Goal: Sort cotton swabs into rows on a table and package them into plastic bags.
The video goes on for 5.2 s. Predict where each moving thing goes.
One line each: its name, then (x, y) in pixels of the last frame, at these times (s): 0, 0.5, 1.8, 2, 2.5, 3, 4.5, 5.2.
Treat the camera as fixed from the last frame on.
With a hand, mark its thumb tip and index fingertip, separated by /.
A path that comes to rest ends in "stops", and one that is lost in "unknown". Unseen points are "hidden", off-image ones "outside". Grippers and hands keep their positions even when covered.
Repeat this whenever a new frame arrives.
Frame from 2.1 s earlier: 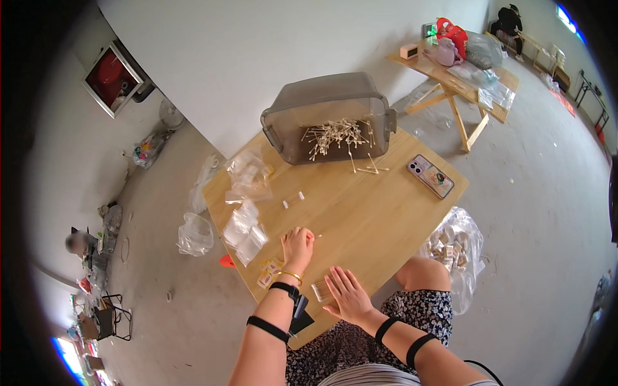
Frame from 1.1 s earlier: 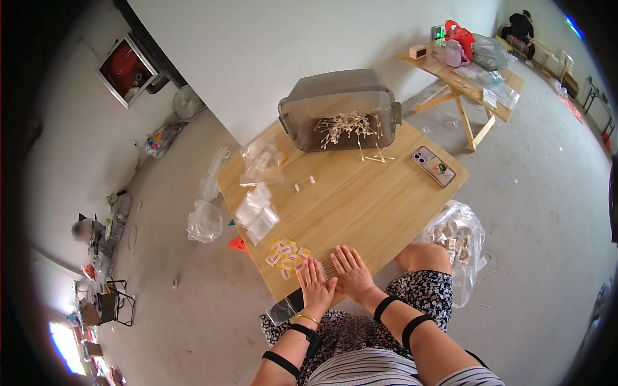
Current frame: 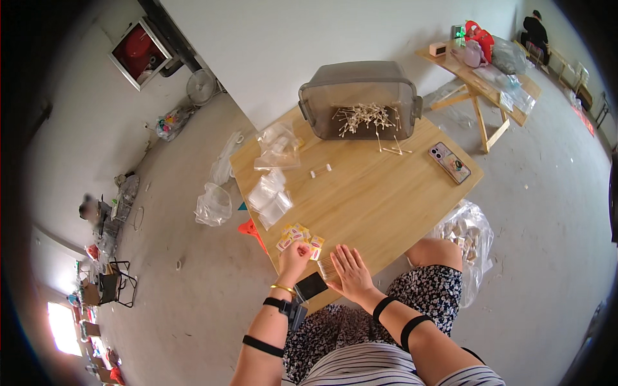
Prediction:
aligned row of cotton swabs: (326, 269) (327, 273) (310, 288) (311, 288) hidden hidden (295, 293) (292, 295)
yellow and pink label: (303, 250) (321, 265) (309, 286) (310, 284) hidden hidden (294, 290) (291, 293)
left hand: (313, 255)/(308, 251) (317, 267)/(312, 266) (300, 291)/(295, 294) (301, 291)/(296, 295) (300, 292)/(296, 296) (301, 293)/(298, 296) (288, 286)/(296, 291) (336, 279)/(325, 264)
right hand: (328, 283)/(334, 253) (326, 282)/(332, 252) (313, 302)/(311, 274) (312, 302)/(311, 274) unknown

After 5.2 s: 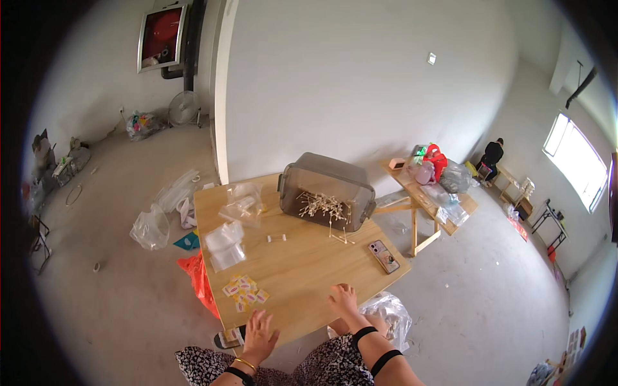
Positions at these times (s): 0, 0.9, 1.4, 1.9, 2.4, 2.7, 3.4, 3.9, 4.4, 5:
large handful of cotton swabs: (323, 206) (325, 204) (321, 210) (305, 226) (308, 261) (312, 269) (315, 271) (316, 267) stops
left hand: (277, 331)/(269, 315) (278, 333)/(281, 319) (280, 337)/(281, 322) (282, 337)/(283, 320) (280, 334)/(283, 320) (281, 331)/(285, 317) (282, 329)/(285, 315) (282, 328)/(284, 314) (306, 304)/(294, 277) (298, 299)/(297, 285)
right hand: (330, 296)/(334, 284) (325, 210)/(330, 204) (314, 201)/(323, 198) (300, 225)/(305, 214) (303, 267)/(308, 255) (302, 284)/(309, 269) (300, 301)/(309, 296) (315, 294)/(309, 281) (307, 299)/(303, 288) (314, 289)/(305, 277)

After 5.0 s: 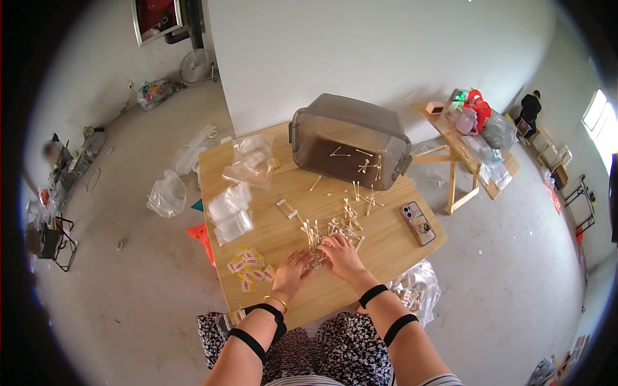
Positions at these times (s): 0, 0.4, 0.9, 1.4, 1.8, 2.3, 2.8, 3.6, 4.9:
large handful of cotton swabs: (335, 234) (346, 223) stops
small bunch of cotton swabs: (316, 260) (312, 270) (299, 281) (305, 278) (307, 278) (314, 273) (306, 281) (309, 278) (301, 279)
left hand: (311, 272)/(310, 255) (297, 283)/(303, 275) (288, 297)/(281, 279) (280, 294)/(280, 288) (282, 293)/(283, 290) (308, 292)/(306, 278) (305, 293)/(303, 283) (305, 290)/(300, 267) (302, 290)/(292, 268)
right hand: (330, 260)/(319, 246) (347, 243)/(341, 236) (327, 269)/(312, 257) (339, 267)/(336, 263) (345, 262)/(343, 259) (343, 264)/(339, 260) (317, 266)/(314, 263) (321, 277)/(320, 264) (304, 267)/(302, 259)

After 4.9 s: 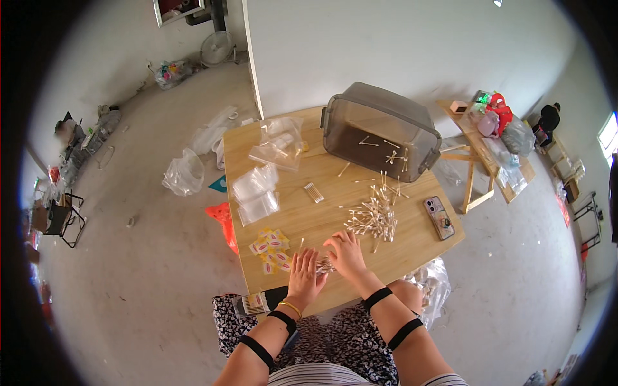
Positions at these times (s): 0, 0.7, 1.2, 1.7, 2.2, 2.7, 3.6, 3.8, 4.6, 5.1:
small bunch of cotton swabs: (324, 264) (330, 265) (322, 265) (315, 265) (311, 265) (316, 261) (315, 262) (316, 264) (316, 254) (315, 246)
left hand: (325, 275)/(317, 252) (318, 260)/(320, 258) (317, 278)/(313, 255) (317, 278)/(311, 238) (293, 282)/(284, 260) (319, 272)/(318, 250) (327, 282)/(310, 254) (327, 286)/(311, 257) (326, 266)/(311, 236) (324, 255)/(308, 227)
right hand: (329, 253)/(327, 245) (346, 264)/(346, 259) (312, 265)/(312, 250) (342, 261)/(344, 249) stops

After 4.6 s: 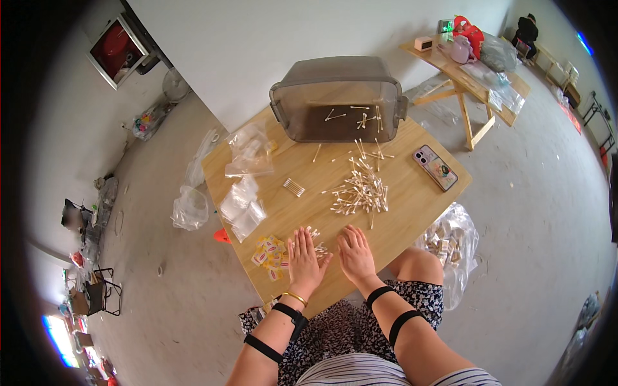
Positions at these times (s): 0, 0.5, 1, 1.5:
left hand: (331, 256)/(305, 231) (326, 245)/(300, 223) (328, 259)/(304, 235) (326, 242)/(298, 223)

